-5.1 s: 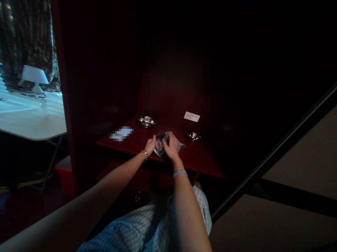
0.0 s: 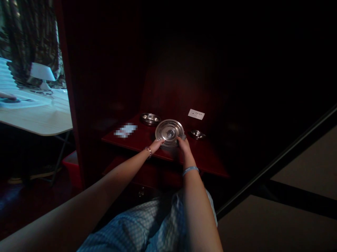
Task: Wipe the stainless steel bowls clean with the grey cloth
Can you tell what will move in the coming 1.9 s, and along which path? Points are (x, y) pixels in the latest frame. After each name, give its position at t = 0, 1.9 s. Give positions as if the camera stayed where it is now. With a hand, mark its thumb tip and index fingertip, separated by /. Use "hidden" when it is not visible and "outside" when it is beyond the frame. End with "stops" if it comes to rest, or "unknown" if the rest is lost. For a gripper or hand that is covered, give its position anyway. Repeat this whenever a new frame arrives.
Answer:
right hand: (176, 136)/(176, 134) (175, 144)/(179, 145)

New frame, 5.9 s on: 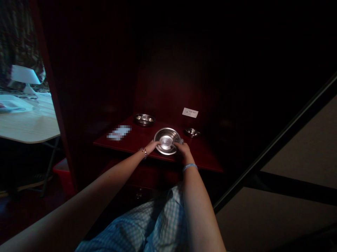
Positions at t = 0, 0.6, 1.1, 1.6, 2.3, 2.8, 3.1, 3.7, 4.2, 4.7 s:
grey cloth: hidden (188, 133) (170, 133) (164, 136) (166, 147) (167, 135) (173, 129) (191, 132) (179, 135) (180, 136)
left hand: (161, 143)/(162, 140) (159, 137)/(162, 138) (158, 133)/(162, 134) (160, 134)/(163, 135) (160, 134)/(164, 136) (157, 132)/(161, 134) (156, 131)/(161, 133) unknown

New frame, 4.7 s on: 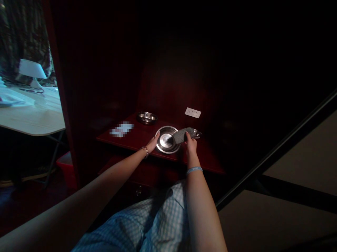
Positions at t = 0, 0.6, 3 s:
grey cloth: (182, 136) hidden (167, 133)

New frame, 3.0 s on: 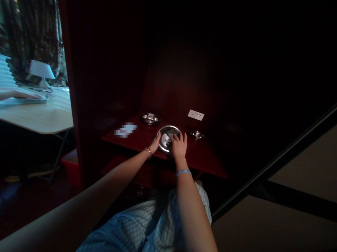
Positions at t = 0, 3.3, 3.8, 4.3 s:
grey cloth: (171, 134) (164, 145) (166, 144) (169, 139)
right hand: (173, 142)/(171, 136) (163, 146)/(163, 140) (167, 144)/(167, 142) (174, 138)/(173, 136)

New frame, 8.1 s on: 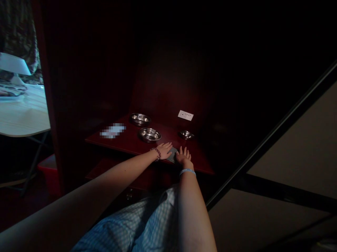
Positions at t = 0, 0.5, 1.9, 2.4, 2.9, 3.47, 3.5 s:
left hand: (172, 153)/(174, 147) (169, 152)/(166, 145) (167, 152)/(167, 152) (166, 153)/(166, 150) (165, 147)/(164, 148) (166, 150)/(165, 144) (166, 150)/(165, 144)
right hand: (177, 152)/(181, 147) (174, 152)/(177, 147) (171, 144)/(172, 148) (175, 147)/(175, 152) unknown

